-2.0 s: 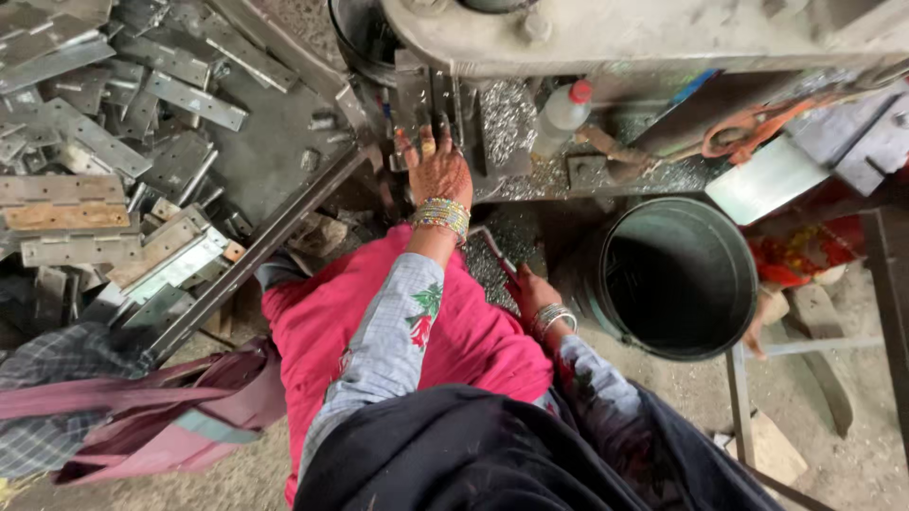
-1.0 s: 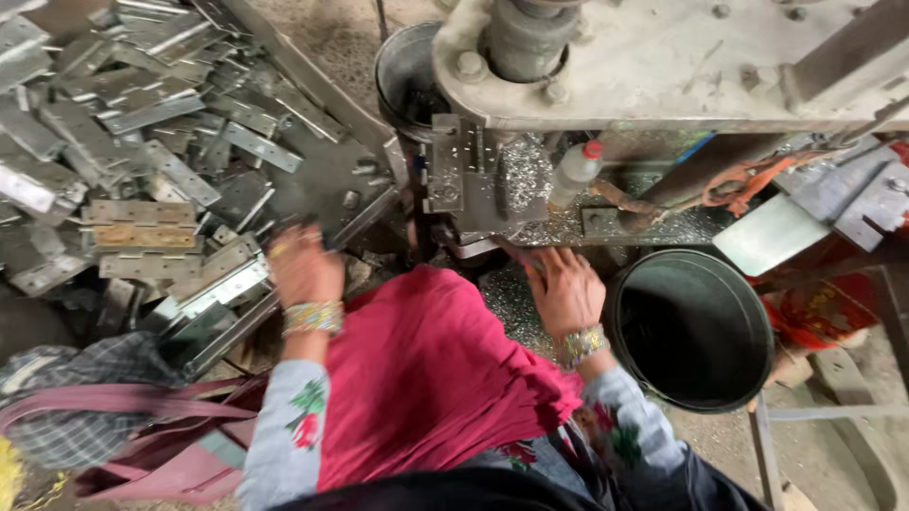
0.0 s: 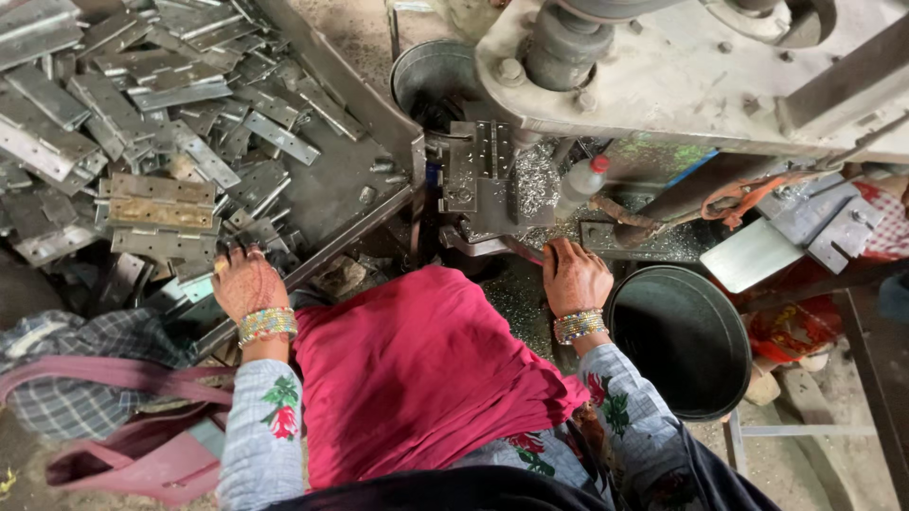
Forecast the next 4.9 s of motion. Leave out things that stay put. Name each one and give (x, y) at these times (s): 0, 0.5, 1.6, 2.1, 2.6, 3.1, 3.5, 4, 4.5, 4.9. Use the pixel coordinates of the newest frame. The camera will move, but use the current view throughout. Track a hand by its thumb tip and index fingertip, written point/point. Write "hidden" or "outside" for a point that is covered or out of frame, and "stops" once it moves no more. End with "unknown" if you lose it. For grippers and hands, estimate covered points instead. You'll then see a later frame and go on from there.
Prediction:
bent metal lever with red grip: (521, 250) (523, 246) (529, 252) (532, 248) (539, 247) (540, 244) (541, 245) (538, 246) (534, 268) (526, 313)
rust-streaked hinge: (161, 202) (161, 202) (161, 202) (172, 236) (186, 238) stops
dark brownish steel hinge: (162, 243) (162, 243) (173, 250) (247, 209) (352, 185) stops
steel hinge: hidden hidden hidden hidden (332, 232) (328, 229) (361, 201) (496, 214) (489, 199) (487, 205)
left hand: (261, 261)/(255, 257) (253, 270)/(246, 240) (223, 251)/(149, 253) (273, 230)/(207, 222) (295, 224)/(271, 215) (320, 251)/(318, 224) (338, 214)/(339, 192) (490, 236)/(489, 217) (499, 216)/(491, 213) (496, 236)/(487, 227)
right hand: (548, 248)/(553, 249) (551, 244)/(558, 246) (557, 247)/(563, 248) (558, 248)/(563, 250) (562, 245)/(567, 249) (560, 246)/(566, 249) (559, 245)/(564, 245) (557, 248)/(565, 251) (548, 286)/(562, 285) (539, 334)/(548, 320)

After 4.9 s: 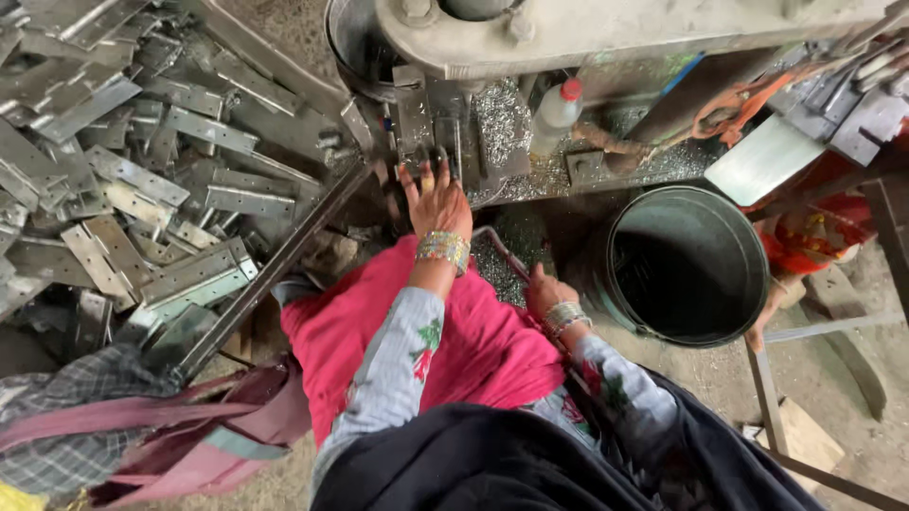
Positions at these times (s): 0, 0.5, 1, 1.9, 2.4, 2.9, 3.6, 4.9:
bent metal lever with red grip: (513, 260) (516, 253) (512, 251) (511, 254) (517, 249) (512, 255) (496, 217) (509, 243)
steel hinge: (449, 146) (449, 126) (451, 116) (446, 100) (451, 86) (440, 89) (435, 114) (449, 155)
left hand: (460, 184)/(451, 174) (460, 167)/(452, 157) (463, 158)/(457, 148) (452, 143)/(447, 142) (455, 127)/(450, 125) (457, 126)/(451, 119) (469, 181)/(467, 170) (461, 183)/(455, 169)
right hand: (529, 281)/(538, 264) (525, 272)/(539, 257) (520, 264)/(535, 258) (514, 276)/(528, 265) (515, 275)/(528, 268) (512, 274)/(524, 267) (509, 227)/(532, 214) (517, 268)/(535, 257)

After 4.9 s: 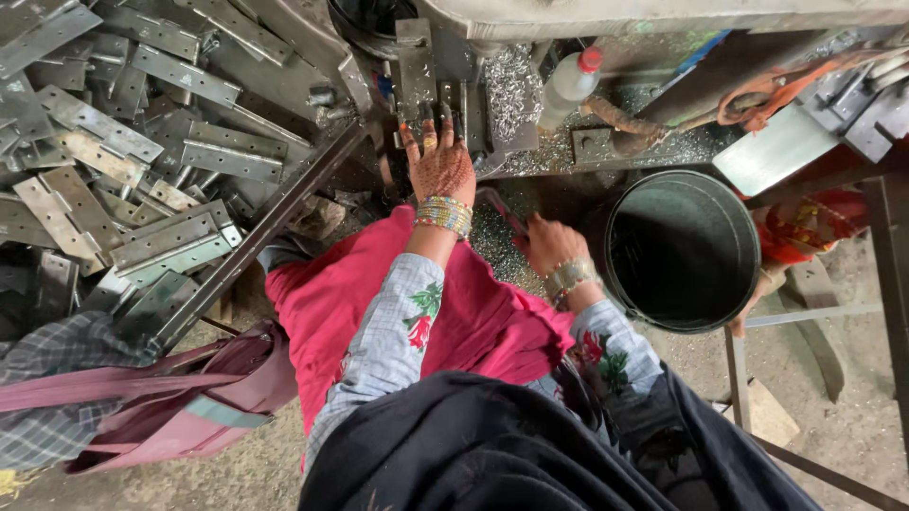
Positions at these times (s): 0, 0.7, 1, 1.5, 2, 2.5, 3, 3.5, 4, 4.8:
bent metal lever with red grip: (508, 216) (514, 235) (510, 215) (510, 220) (509, 229) (519, 225) (499, 169) (497, 174) (495, 178) (522, 222)
dark brownish steel hinge: (274, 118) (274, 118) (274, 118) (274, 118) (274, 118) (274, 118) (273, 109) (271, 99) (455, 105) (461, 101)
steel hinge: (454, 116) (462, 109) (454, 83) (454, 67) (448, 63) (453, 39) stops
left hand: (463, 149)/(457, 133) (466, 159)/(457, 151) (462, 132)/(453, 122) (463, 113)/(456, 114) (462, 105)/(447, 102) (426, 132)/(428, 105) (270, 119)/(262, 100) (248, 100)/(250, 89) (460, 122)/(460, 92) (473, 148)/(468, 143)
right hand: (516, 242)/(535, 231) (510, 247)/(524, 243) (516, 245)/(534, 240) (513, 248)/(531, 242) (514, 253)/(531, 247) (524, 249)/(540, 234) (520, 171)/(542, 171) (518, 176)/(534, 179) (516, 181)/(535, 186) (528, 256)/(537, 241)

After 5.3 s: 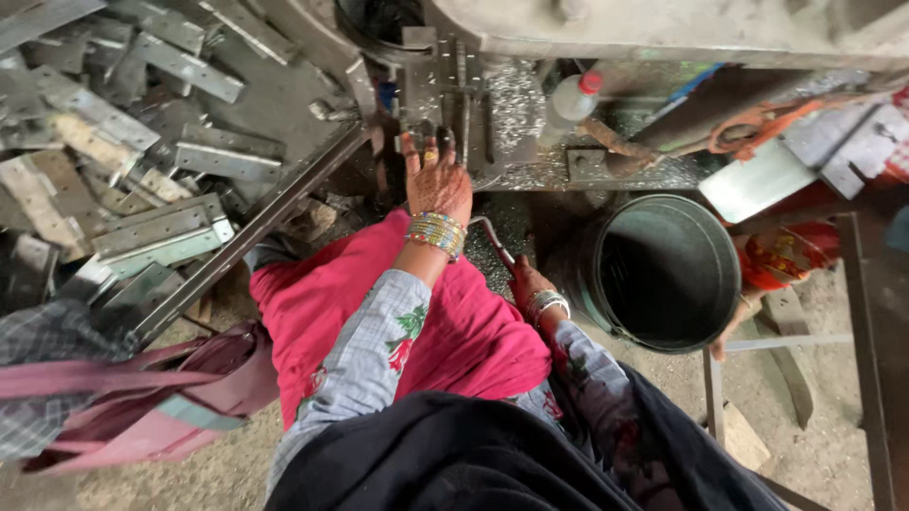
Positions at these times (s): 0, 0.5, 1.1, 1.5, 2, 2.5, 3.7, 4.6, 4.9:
bent metal lever with red grip: (504, 253) (502, 251) (505, 250) (508, 242) (511, 247) (503, 252) (498, 250) (501, 213) (486, 204)
dark brownish steel hinge: (456, 131) (449, 109) (462, 86) (458, 51) (468, 55) (458, 65) (454, 61) (462, 112) (455, 114)
left hand: (461, 173)/(453, 165) (459, 150)/(450, 142) (468, 128)/(458, 135) (461, 106)/(456, 115) (464, 106)/(456, 103) (463, 107)/(454, 106) (460, 103)/(454, 91) (472, 173)/(464, 159) (457, 161)/(457, 140)
right hand: (507, 278)/(518, 260) (500, 270)/(512, 257) (509, 271)/(523, 258) (503, 270)/(517, 258) (502, 258)/(517, 254) (503, 266)/(521, 268) (498, 262)/(514, 266) (505, 217)/(528, 211) (502, 216)/(524, 209)

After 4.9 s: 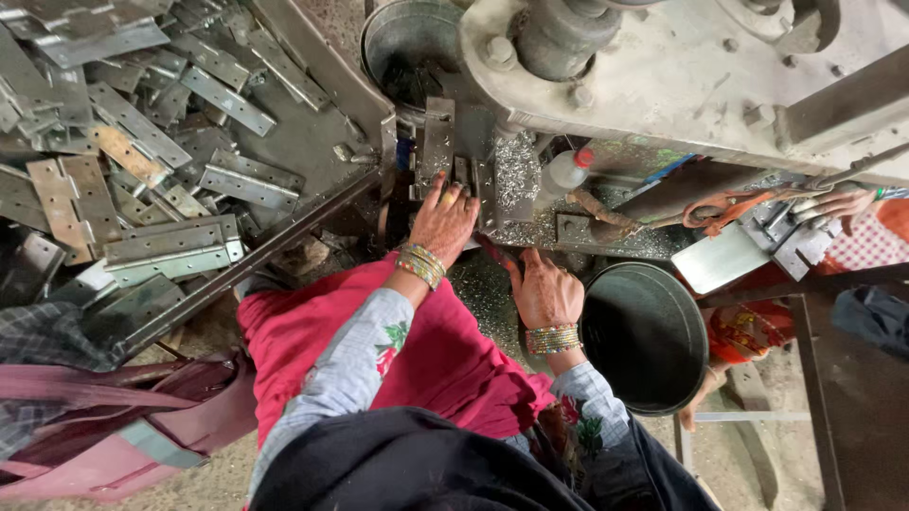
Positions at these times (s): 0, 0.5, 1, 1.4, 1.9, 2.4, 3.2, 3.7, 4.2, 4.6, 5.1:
bent metal lever with red grip: (496, 253) (506, 264) (511, 265) (508, 263) (506, 266) (498, 290) (495, 304) (496, 297) (501, 306) (503, 268) (496, 251)
dark brownish steel hinge: (472, 173) (474, 157) (482, 150) (466, 194) (474, 176) (472, 167) (472, 149) (473, 130) (476, 127) (474, 138) (474, 138)
shiny steel hinge: (251, 179) (251, 179) (251, 179) (251, 179) (251, 179) (251, 179) (251, 179) (251, 179) (251, 179) (251, 179) (281, 174)
left hand: (470, 213)/(471, 195) (476, 194)/(474, 187) (496, 198)/(489, 193) (470, 223)/(460, 207) (471, 213)/(464, 200) (466, 211)/(461, 201) (472, 204)/(465, 194) (467, 181)/(460, 174) (473, 179)/(471, 160) (309, 171)/(301, 179) (268, 177)/(266, 169)
right hand: (511, 264)/(530, 260) (515, 271)/(532, 270) (515, 270)/(533, 270) (515, 271)/(532, 270) (512, 286)/(532, 286) (510, 324)/(523, 310) (491, 330)/(503, 321) (495, 325)/(508, 317) (498, 326)/(508, 309) (521, 289)/(530, 274) (522, 247)/(533, 248)

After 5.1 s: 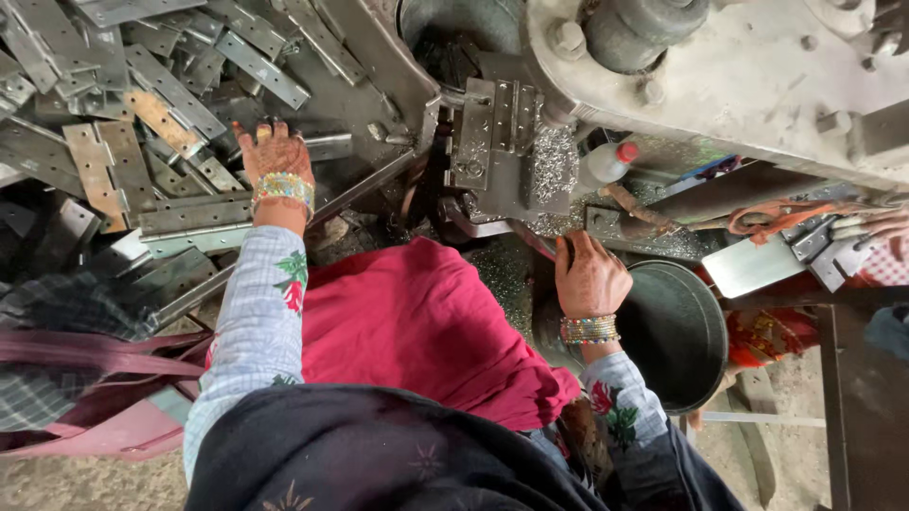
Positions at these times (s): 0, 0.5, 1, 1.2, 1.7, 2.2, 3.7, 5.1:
bent metal lever with red grip: (533, 240) (541, 245) (545, 243) (544, 244) (537, 258) (520, 283) (521, 290) (537, 252)
shiny steel hinge: (310, 148) (306, 120) (368, 155) (484, 173) (497, 177) (499, 163) (512, 131) (502, 172)
left hand: (296, 151)/(293, 141) (293, 147)/(275, 141) (333, 165)/(330, 143) (454, 189)/(472, 179) (500, 213)/(495, 200) (495, 208)/(486, 203) (504, 152)/(500, 142) (499, 204)/(491, 192)
right hand: (562, 237)/(572, 238) (563, 241)/(574, 246) (567, 239)/(577, 247) (566, 242)/(573, 249) (542, 284)/(561, 272) (527, 308)/(540, 298) (524, 312)/(536, 301) (543, 265)/(560, 265)

